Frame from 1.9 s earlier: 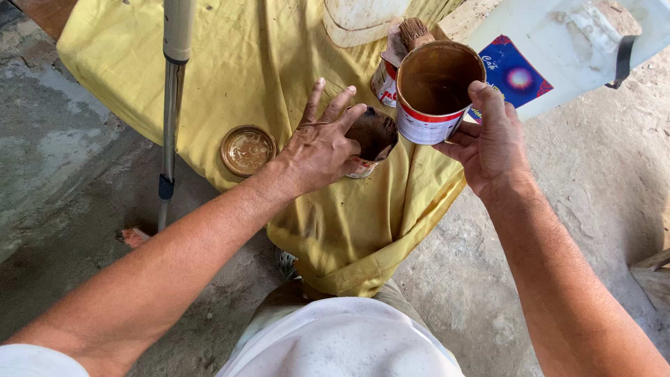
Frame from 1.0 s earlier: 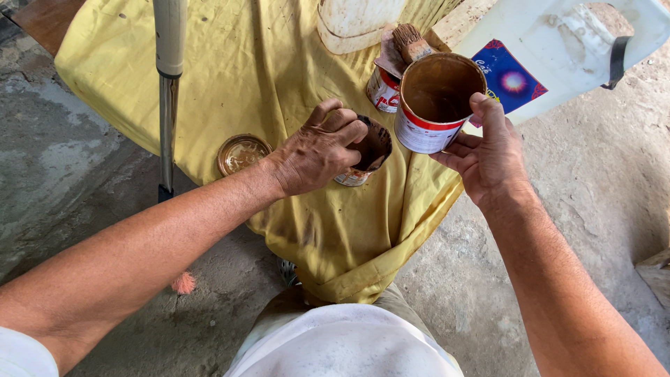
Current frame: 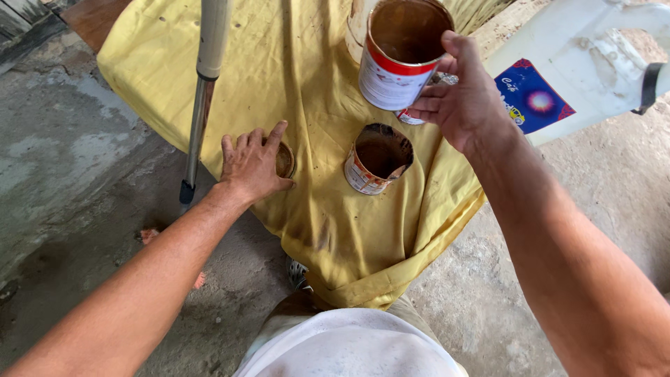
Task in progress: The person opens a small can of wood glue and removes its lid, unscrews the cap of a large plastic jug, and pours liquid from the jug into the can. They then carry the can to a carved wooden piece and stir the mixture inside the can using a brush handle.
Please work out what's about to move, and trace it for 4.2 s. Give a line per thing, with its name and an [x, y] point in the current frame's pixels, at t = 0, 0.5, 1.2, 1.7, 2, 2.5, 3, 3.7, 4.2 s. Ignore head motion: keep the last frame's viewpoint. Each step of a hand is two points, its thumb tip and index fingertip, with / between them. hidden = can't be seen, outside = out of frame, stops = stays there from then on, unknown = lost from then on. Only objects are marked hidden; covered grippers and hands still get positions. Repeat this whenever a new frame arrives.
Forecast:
red and white tin can: [403, 54] [340, 76] [349, 104] stops
round gold metal lid: [276, 161] [269, 146] [334, 50] [355, 80] [355, 80] stops
large white plastic jug with blue label: [571, 73] [571, 73] [571, 73] [571, 73] [581, 69] [582, 81] [634, 142] [553, 212] [536, 212]
red screw cap: hidden hidden hidden hidden hidden hidden [631, 42] [503, 139] [418, 76]
left hand: [292, 189]/[281, 120] [293, 168]/[270, 104] [357, 56]/[305, 26] [365, 107]/[333, 70] [369, 109]/[338, 71] [362, 66]/[326, 26] [630, 46]/[606, 24] [526, 164]/[522, 122] [438, 46]/[429, 45]
right hand: [450, 36]/[433, 63] [366, 55]/[362, 73] [384, 71]/[387, 81] [494, 73]/[483, 72] [635, 46]/[634, 45] [643, 44]/[644, 43] [663, 82]/[651, 53] [542, 166]/[527, 133] [520, 166]/[509, 136]

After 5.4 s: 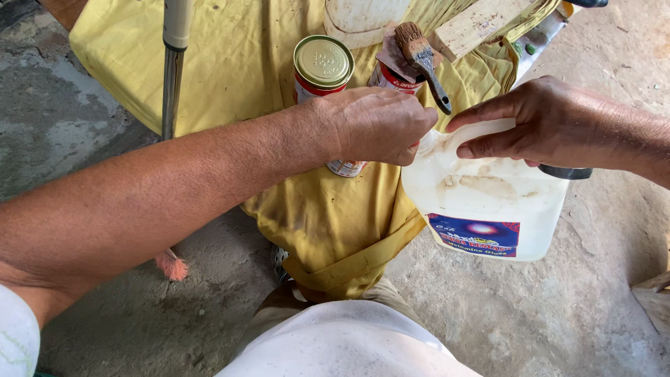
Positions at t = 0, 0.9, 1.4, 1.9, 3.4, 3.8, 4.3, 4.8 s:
large white plastic jug with blue label: [487, 191] [477, 193] [470, 193] [465, 191] [456, 192] [454, 190] stops
red screw cap: [415, 146] [406, 150] [402, 150] [399, 149] [393, 151] [388, 152] [392, 144] hidden
left hand: [407, 148]/[405, 130] [396, 149]/[392, 139] [389, 153]/[391, 140] [394, 155]/[387, 145] [389, 160]/[380, 149] [385, 162]/[377, 152] [390, 154]/[378, 150] [396, 155]/[386, 144]
right hand: [464, 160]/[451, 131] [447, 164]/[438, 139] [438, 165]/[429, 139] [436, 165]/[425, 139] [423, 167]/[417, 143] [422, 169]/[416, 144] [422, 164]/[417, 140] [417, 165]/[412, 141]

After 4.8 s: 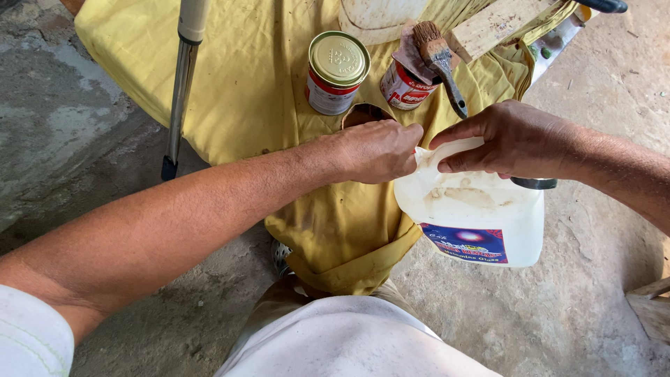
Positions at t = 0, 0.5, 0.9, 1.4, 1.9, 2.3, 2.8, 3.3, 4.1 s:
large white plastic jug with blue label: [473, 198] [472, 199] [473, 199] [473, 202] [475, 186] [478, 182] [481, 182] stops
red screw cap: hidden hidden hidden hidden [374, 226] [378, 232] [367, 234] [360, 230] [355, 216]
left hand: [412, 161]/[402, 148] [409, 170]/[411, 145] [411, 150]/[403, 144] [390, 104]/[388, 113] [385, 207]/[391, 194] [391, 214]/[389, 225] [378, 212]/[375, 227] [371, 210]/[369, 224] [374, 207]/[373, 215]
right hand: [436, 173]/[430, 147] [436, 173]/[427, 147] [439, 174]/[433, 146] [441, 170]/[437, 144] [433, 147]/[435, 126] [436, 142]/[432, 125] [427, 141]/[428, 128] [421, 143]/[423, 131] [420, 143]/[422, 131]

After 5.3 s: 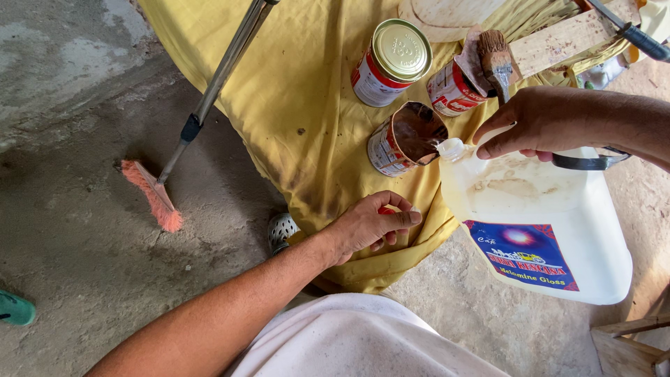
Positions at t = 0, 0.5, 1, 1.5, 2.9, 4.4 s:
large white plastic jug with blue label: [536, 209] [536, 209] [537, 212] [538, 211] [569, 175] [568, 160]
red screw cap: [386, 214] [389, 214] [388, 213] [389, 213] [574, 38] hidden
left hand: [420, 220]/[409, 216] [420, 218]/[410, 217] [422, 220]/[410, 218] [424, 222]/[411, 218] [589, 77]/[606, 43] [573, 77]/[628, 40]
right hand: [480, 160]/[480, 146] [479, 159]/[478, 145] [476, 163]/[478, 149] [482, 158]/[481, 144] [607, 130]/[614, 100] [606, 116]/[618, 84]

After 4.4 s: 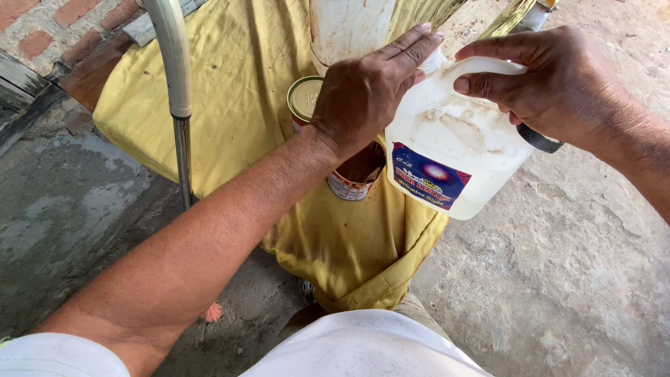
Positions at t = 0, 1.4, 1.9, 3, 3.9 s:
large white plastic jug with blue label: [457, 136] [469, 137] [475, 138] [479, 139] [481, 138]
red screw cap: hidden [448, 38] [458, 56] [466, 47] [464, 58]
left hand: [420, 73]/[437, 31] [479, 60]/[470, 16] [458, 68]/[482, 49] [476, 70]/[493, 23] [461, 72]/[496, 44]
right hand: [460, 91]/[462, 60] [481, 95]/[478, 63] [489, 99]/[486, 67] [497, 104]/[493, 73] [498, 108]/[493, 78]

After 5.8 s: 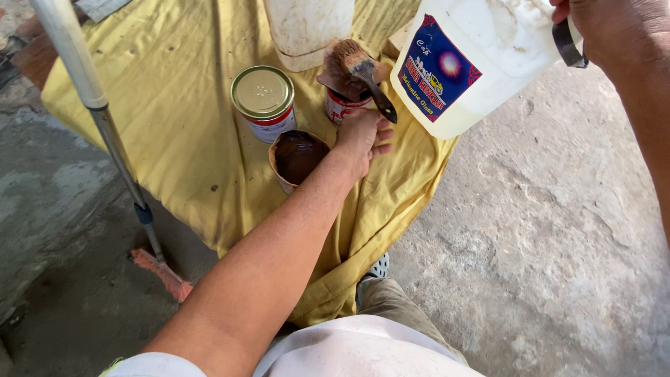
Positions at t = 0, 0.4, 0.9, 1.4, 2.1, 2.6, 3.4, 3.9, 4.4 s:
small stained open can: [297, 160] [297, 160] [297, 160] [297, 160] [300, 166] [332, 171] [593, 280] outside outside
paintbrush with dark handle: [366, 75] [360, 75] [364, 73] [328, 100] [334, 121] [377, 106] outside outside outside
left hand: [382, 111]/[386, 116] [388, 107]/[390, 114] [389, 125]/[395, 135] [333, 177]/[345, 186] [266, 144]/[288, 161] [305, 148]/[325, 172] [597, 274]/[549, 262] outside/[663, 348] outside

